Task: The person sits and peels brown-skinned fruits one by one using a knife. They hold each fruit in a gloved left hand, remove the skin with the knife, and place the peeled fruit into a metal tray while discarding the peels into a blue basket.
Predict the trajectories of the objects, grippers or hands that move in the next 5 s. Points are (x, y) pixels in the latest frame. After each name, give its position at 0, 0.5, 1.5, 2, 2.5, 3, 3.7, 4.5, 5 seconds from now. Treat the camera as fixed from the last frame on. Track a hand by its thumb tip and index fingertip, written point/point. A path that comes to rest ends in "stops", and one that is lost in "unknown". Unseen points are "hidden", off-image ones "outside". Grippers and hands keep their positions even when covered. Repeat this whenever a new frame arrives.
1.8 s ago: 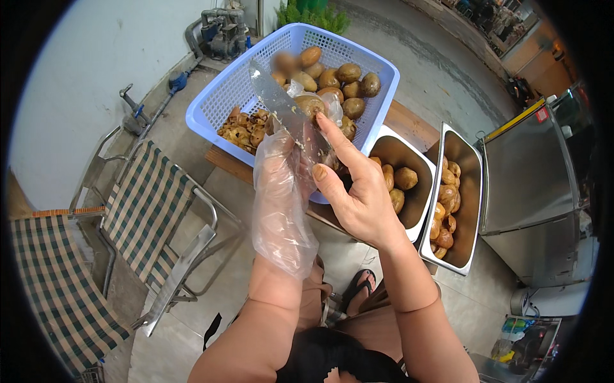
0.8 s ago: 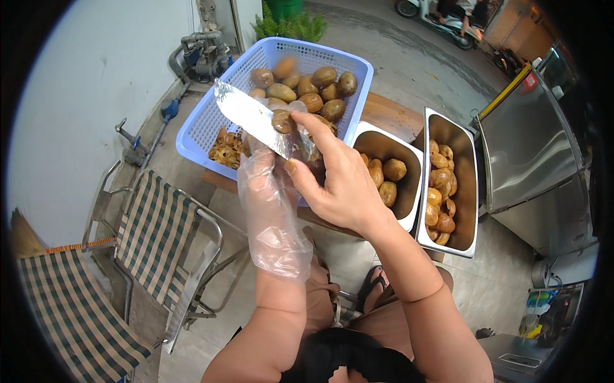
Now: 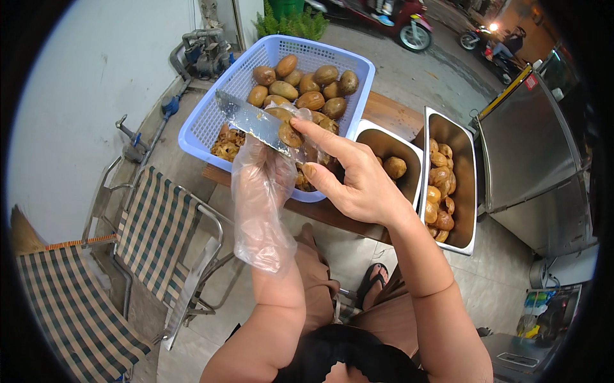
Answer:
kitchen knife with black handle: (269, 129) (258, 153) (312, 136) (290, 140) (254, 158) (257, 140) (285, 137) (257, 151) (256, 156)
brown oval fruit: (279, 123) (275, 124) (267, 126) (257, 137) (258, 133) (265, 133) (257, 137) (270, 131) (271, 131)
right hand: (311, 172)/(300, 123) (303, 184)/(294, 132) (330, 165)/(317, 136) (312, 174)/(303, 147) (290, 186)/(284, 138) (289, 174)/(277, 141) (307, 169)/(299, 136) (290, 189)/(288, 136) (299, 196)/(296, 140)

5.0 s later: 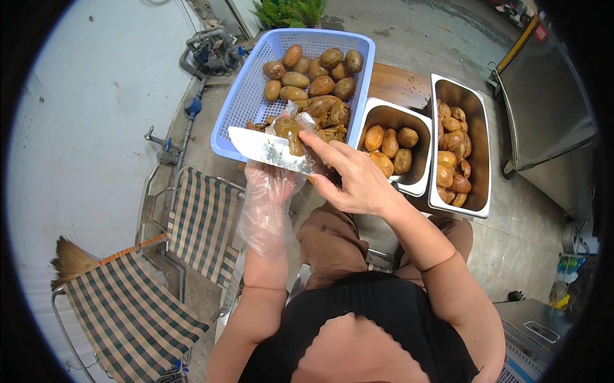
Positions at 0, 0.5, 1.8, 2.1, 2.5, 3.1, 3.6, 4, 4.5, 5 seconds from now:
kitchen knife with black handle: (278, 153) (278, 147) (306, 119) (325, 102) (321, 116) (267, 52) (224, 66) (267, 88) (306, 119) (283, 147)
brown oval fruit: (287, 129) (290, 130) (288, 148) (275, 141) (235, 142) (470, 168) hidden (504, 47) (278, 128) (288, 131)
left hand: (252, 138)/(282, 116) (256, 139)/(285, 116) (264, 142)/(295, 114) (253, 132)/(288, 107) (211, 136)/(239, 107) unknown
right hand: (318, 180)/(308, 135) (318, 174)/(307, 131) (327, 140)/(310, 112) (340, 127)/(328, 107) (338, 150)/(316, 128) (288, 83)/(293, 39) (239, 94)/(249, 54) (269, 111)/(281, 85) (331, 156)/(327, 119) (314, 178)/(310, 130)

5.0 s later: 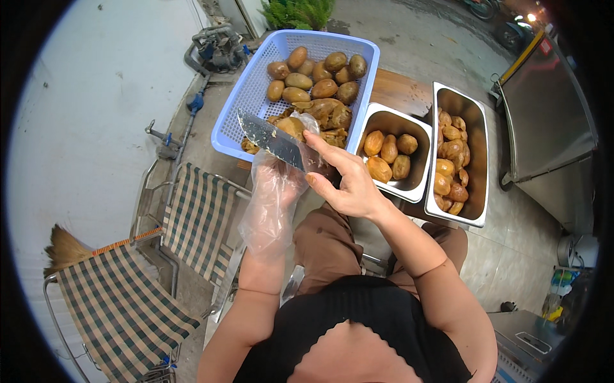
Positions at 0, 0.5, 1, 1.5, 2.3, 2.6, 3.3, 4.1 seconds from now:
kitchen knife with black handle: (283, 146) (292, 139) (319, 119) (344, 109) (293, 141) (319, 116) (299, 127) (281, 144)
brown oval fruit: (289, 131) (297, 131) (301, 144) (292, 149) (293, 134) (298, 146) (283, 132) (295, 126)
left hand: (267, 137)/(289, 126) (276, 135)/(292, 123) (282, 143)/(301, 116) (272, 143)/(302, 119) (275, 138)/(292, 117) (281, 146)/(298, 116) (264, 127)/(284, 115) (267, 135)/(288, 124)
right hand: (312, 179)/(311, 132) (320, 174)/(315, 134) (341, 150)/(332, 123) (351, 132)/(347, 106) (314, 166)/(309, 129) (335, 144)/(327, 118) (322, 162)/(322, 132) (308, 170)/(303, 130)

